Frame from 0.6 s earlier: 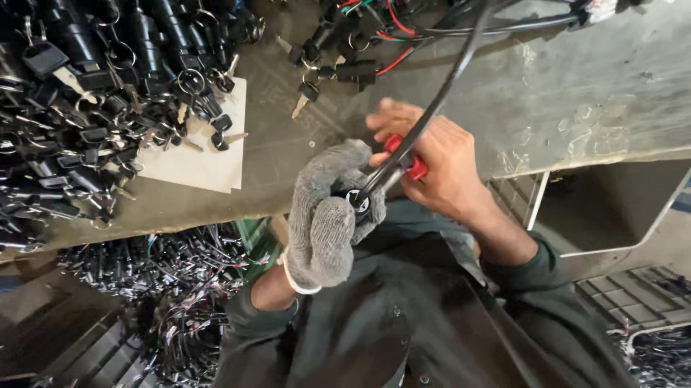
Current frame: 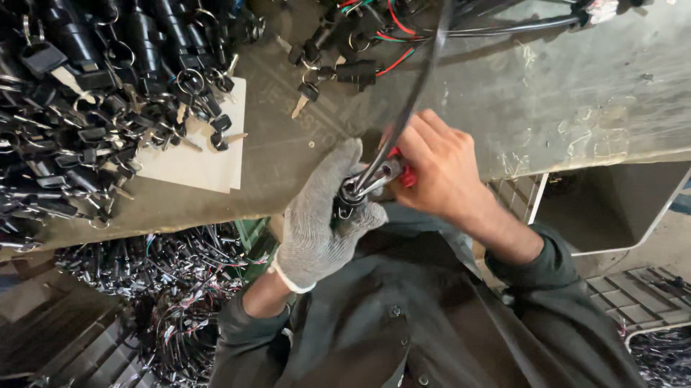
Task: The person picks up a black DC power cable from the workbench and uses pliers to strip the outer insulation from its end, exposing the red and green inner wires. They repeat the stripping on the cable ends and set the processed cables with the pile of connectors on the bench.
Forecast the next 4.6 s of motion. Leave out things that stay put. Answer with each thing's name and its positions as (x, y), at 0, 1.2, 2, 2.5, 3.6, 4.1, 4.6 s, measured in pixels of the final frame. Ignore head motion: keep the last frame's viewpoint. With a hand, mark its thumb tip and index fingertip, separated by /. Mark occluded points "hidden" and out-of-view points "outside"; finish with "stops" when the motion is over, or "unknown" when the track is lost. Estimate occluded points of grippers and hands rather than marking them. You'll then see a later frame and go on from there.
red and yellow pliers: (393, 171) (396, 179) (414, 102) stops
black cable with key switch: (378, 163) (400, 191) (409, 1) hidden hidden hidden hidden
black cable with key switch: hidden hidden hidden (425, 162) hidden (370, 176) (343, 162)
left hand: (382, 213)/(350, 145) (377, 234)/(388, 164) (314, 120)/(259, 55) (393, 214)/(397, 197) (434, 283)/(448, 285) (347, 179)/(377, 165) (368, 175)/(367, 147)
right hand: (392, 171)/(398, 144) (345, 174)/(379, 154) (418, 10)/outside (459, 106)/(435, 81) (486, 311)/(443, 279) (554, 65)/(504, 12) (392, 157)/(394, 118)

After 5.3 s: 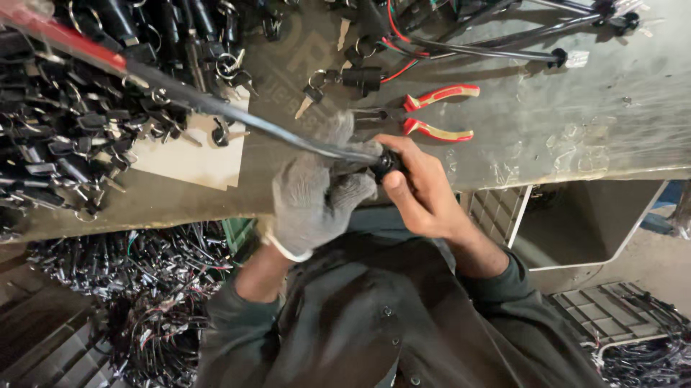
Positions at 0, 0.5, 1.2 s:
black cable with key switch: (345, 155) (341, 150) (319, 108)
left hand: (374, 178)/(349, 131) (382, 194)/(392, 154) (323, 132)/(329, 127)
right hand: (384, 175)/(378, 148) (384, 179)/(367, 170) (365, 192)/(393, 118)

